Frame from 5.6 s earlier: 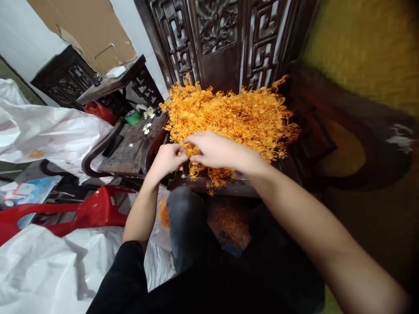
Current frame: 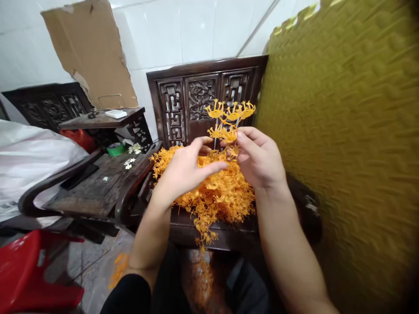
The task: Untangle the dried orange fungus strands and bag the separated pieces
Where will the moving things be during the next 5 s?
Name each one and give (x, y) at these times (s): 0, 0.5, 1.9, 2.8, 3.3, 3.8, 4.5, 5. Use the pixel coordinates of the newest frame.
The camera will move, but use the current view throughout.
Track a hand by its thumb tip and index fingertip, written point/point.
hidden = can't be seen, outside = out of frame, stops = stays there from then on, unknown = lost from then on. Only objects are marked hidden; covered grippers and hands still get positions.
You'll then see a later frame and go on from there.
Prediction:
orange branching sprig: (229, 122) (208, 136) (210, 140) (208, 164) (204, 163) (215, 165) (224, 144) (221, 143)
left hand: (225, 164)/(214, 141) (216, 149)/(203, 123) (198, 135)/(188, 117) (204, 162)/(207, 161) (204, 153)/(199, 159) (183, 134)/(191, 143) (182, 120)/(196, 146) (229, 148)/(222, 144)
right hand: (234, 134)/(234, 134) (217, 145)/(217, 146) (213, 145)/(215, 151) (207, 162)/(212, 172) (202, 168)/(209, 178) (213, 161)/(222, 172) (222, 138)/(226, 137) (218, 141)/(219, 141)

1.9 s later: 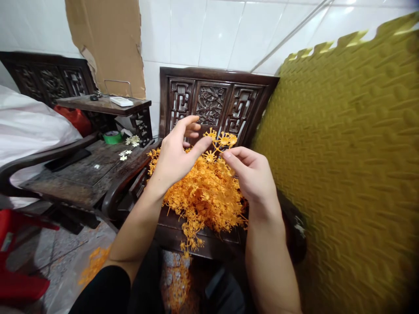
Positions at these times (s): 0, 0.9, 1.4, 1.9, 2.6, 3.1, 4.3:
orange branching sprig: (219, 147) (212, 169) (206, 168) (220, 172) (231, 152) (228, 151) (253, 149)
left hand: (209, 140)/(202, 119) (207, 167)/(209, 166) (207, 157)/(200, 163) (189, 135)/(195, 146) (194, 121)/(202, 150) (237, 158)/(227, 152) (192, 127)/(210, 153)
right hand: (221, 152)/(222, 158) (212, 167)/(214, 179) (204, 172)/(210, 183) (219, 167)/(226, 181) (231, 147)/(234, 146) (227, 149)/(227, 148) (246, 145)/(241, 151)

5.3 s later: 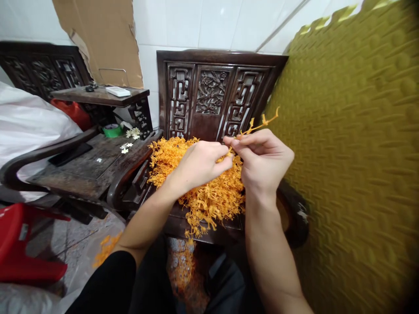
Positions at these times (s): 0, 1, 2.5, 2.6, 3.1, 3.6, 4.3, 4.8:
orange branching sprig: (244, 135) (234, 133) hidden hidden hidden hidden hidden hidden
orange branching sprig: hidden hidden (250, 132) (250, 126) (234, 132) (234, 128) (231, 143) (235, 142)
left hand: (230, 156)/(221, 167) (226, 149)/(227, 154) (227, 164)/(228, 164) (223, 149)/(222, 151) (238, 170)/(229, 158) (247, 169)/(231, 155) (223, 149)/(215, 162) (225, 157)/(213, 167)
right hand: (230, 139)/(238, 142) (243, 138)/(254, 135) (251, 132)/(259, 121) (248, 132)/(255, 121) (234, 138)/(239, 132) (233, 135)/(240, 131) (227, 144)/(227, 137) (229, 142)/(229, 138)

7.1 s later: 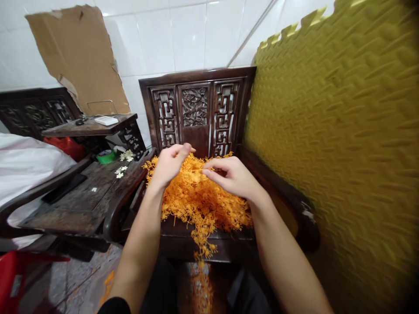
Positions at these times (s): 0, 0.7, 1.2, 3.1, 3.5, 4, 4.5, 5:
orange branching sprig: hidden (209, 168) (233, 178) hidden (266, 166) (225, 171) (291, 168) (277, 168)
left hand: (194, 145)/(195, 157) (226, 174)/(212, 179) (219, 163)/(205, 180) (159, 274)/(169, 256) (237, 177)/(239, 173) (210, 160)/(221, 140) (239, 201)/(242, 190) (216, 169)/(217, 163)
right hand: (203, 172)/(203, 176) (213, 165)/(203, 168) (245, 142)/(242, 146) unknown

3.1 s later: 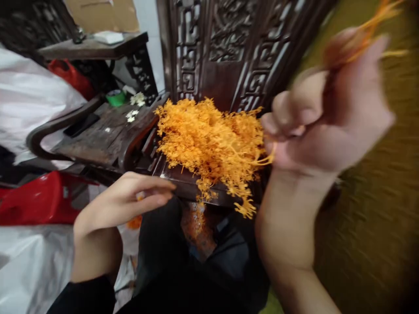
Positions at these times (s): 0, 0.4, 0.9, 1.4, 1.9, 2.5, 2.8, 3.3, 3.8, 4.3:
orange branching sprig: hidden (344, 92) (261, 106) (390, 97) (349, 106) hidden hidden hidden hidden hidden
orange branching sprig: hidden hidden hidden hidden hidden hidden hidden (270, 87) (341, 47) (290, 57)
left hand: (168, 198)/(178, 187) (275, 118)/(278, 114) (242, 94)/(270, 58) (264, 149)/(271, 139) (245, 109)/(249, 101) (232, 108)/(238, 97) (242, 108)/(266, 77) (242, 101)/(274, 11) (253, 115)/(263, 74) (213, 101)/(210, 102)

